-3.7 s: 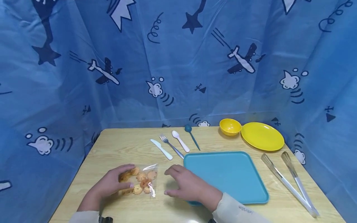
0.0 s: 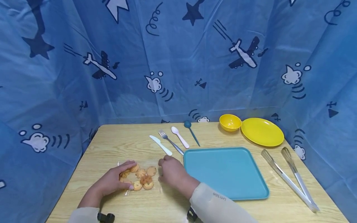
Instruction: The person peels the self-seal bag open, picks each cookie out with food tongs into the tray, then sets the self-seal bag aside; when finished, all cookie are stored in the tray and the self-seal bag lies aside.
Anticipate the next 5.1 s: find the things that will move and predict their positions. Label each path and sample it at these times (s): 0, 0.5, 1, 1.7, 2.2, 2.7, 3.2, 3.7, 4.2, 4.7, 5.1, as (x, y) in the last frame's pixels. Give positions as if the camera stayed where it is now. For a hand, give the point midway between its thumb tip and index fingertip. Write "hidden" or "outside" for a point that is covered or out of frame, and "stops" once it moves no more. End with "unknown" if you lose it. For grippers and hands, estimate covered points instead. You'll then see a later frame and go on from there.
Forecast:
left hand: (138, 171) (137, 169) (134, 170) (132, 168) (132, 167) (130, 163) stops
right hand: (162, 168) (160, 175) (161, 175) (161, 175) (161, 175) (159, 173) (158, 169) (163, 166) (204, 161) (264, 158) (290, 165)

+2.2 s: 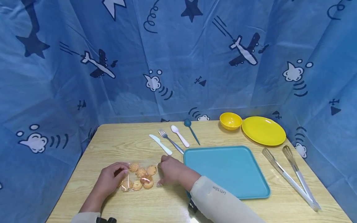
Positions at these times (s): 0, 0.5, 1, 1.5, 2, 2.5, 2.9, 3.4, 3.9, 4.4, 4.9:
metal food tongs: (292, 177) (292, 177) (292, 177) (292, 177) (292, 177) (292, 177) (292, 177) (293, 178) (292, 176) (263, 158) (201, 167)
right hand: (161, 174) (159, 172) (158, 168) (163, 166) (204, 160) (264, 157) (292, 163) (290, 171) (289, 171) (263, 156) (207, 165)

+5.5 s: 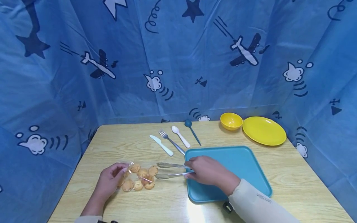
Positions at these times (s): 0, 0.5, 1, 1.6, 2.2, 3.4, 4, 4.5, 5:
metal food tongs: (180, 170) (175, 169) (174, 169) (202, 161) (215, 163) (203, 163) (174, 171) (167, 173) (167, 173)
round chocolate chip cookie: (153, 171) (153, 171) (153, 171) (181, 160) (192, 160) stops
right hand: (185, 169) (182, 170) (181, 171) (206, 162) (218, 163) (206, 163) (182, 171) (176, 173) (178, 173)

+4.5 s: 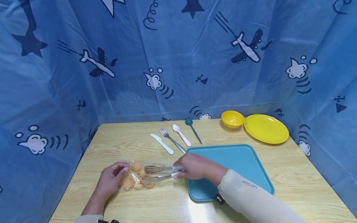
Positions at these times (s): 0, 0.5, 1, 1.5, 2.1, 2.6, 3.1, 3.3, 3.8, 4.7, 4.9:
metal food tongs: (167, 173) (167, 173) (166, 174) (169, 172) (170, 173) (171, 171) (206, 162) (222, 161) (227, 161) (206, 165) (189, 169)
brown pretzel-shaped cookie: (147, 180) (147, 180) (147, 180) (148, 178) (149, 177) (152, 174) (185, 161) (201, 157) (207, 159) stops
right hand: (176, 172) (178, 173) (176, 174) (178, 172) (179, 173) (179, 170) (211, 162) (226, 161) (232, 162) (210, 164) (195, 168)

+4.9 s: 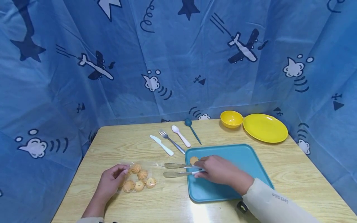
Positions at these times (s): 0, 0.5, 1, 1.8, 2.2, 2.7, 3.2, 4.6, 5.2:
metal food tongs: (188, 170) (175, 173) (171, 176) (172, 174) (172, 173) (200, 163) (237, 160) (217, 163) (171, 171)
pale round swirl cookie: (150, 183) (150, 183) (150, 183) (153, 179) (154, 178) (179, 163) (217, 158) (221, 159) (221, 159)
right hand: (194, 168) (183, 171) (179, 172) (181, 172) (181, 170) (205, 161) (242, 161) (222, 163) (179, 170)

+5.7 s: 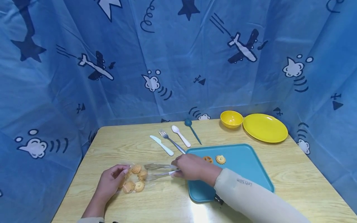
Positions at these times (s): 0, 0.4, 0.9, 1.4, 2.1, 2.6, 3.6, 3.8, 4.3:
metal food tongs: (166, 170) (164, 170) (166, 171) (167, 172) (190, 169) (242, 159) (256, 163) (245, 161) (184, 172)
golden ridged flower cookie: (142, 175) (142, 175) (145, 175) (147, 176) (168, 171) (220, 155) (233, 158) stops
right hand: (173, 169) (174, 170) (175, 171) (176, 171) (196, 167) (246, 161) (258, 165) (248, 163) (190, 170)

